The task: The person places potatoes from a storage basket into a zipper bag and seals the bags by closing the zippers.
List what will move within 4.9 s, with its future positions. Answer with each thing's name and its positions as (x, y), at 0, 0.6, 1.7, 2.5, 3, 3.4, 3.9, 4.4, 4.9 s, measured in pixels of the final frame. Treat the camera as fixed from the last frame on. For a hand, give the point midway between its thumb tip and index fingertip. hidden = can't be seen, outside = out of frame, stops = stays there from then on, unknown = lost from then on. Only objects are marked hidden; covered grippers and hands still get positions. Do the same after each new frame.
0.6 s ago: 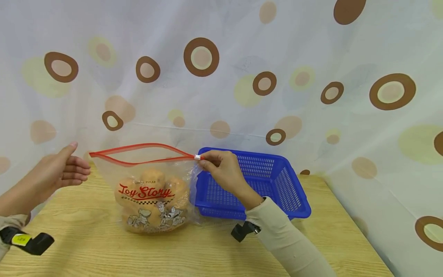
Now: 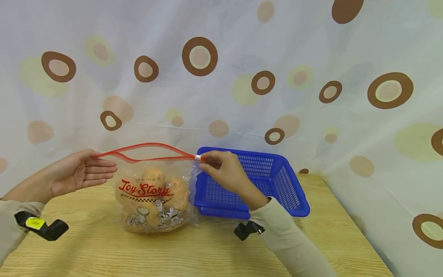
left hand: (115, 158) (117, 161) (107, 164) (124, 175) (182, 179) (193, 176) (198, 174) (190, 173) (184, 172)
right hand: (206, 160) (203, 163) (207, 172) (204, 170) stops

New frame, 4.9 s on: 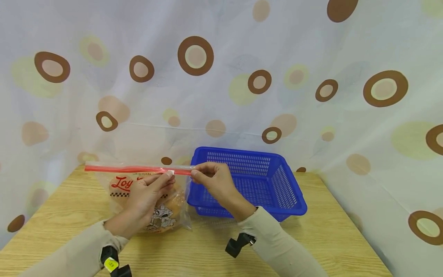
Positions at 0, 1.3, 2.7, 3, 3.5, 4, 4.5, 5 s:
clear Toy Story zipper bag of potatoes: (144, 197) (148, 197) (147, 197) (146, 197) (144, 197) (131, 199) (129, 199) (125, 209)
left hand: (180, 171) (147, 169) (113, 163) (103, 162) (98, 159) unknown
right hand: (198, 171) (200, 173) (201, 174) (203, 174) (203, 172) (185, 175) (165, 194) (164, 194)

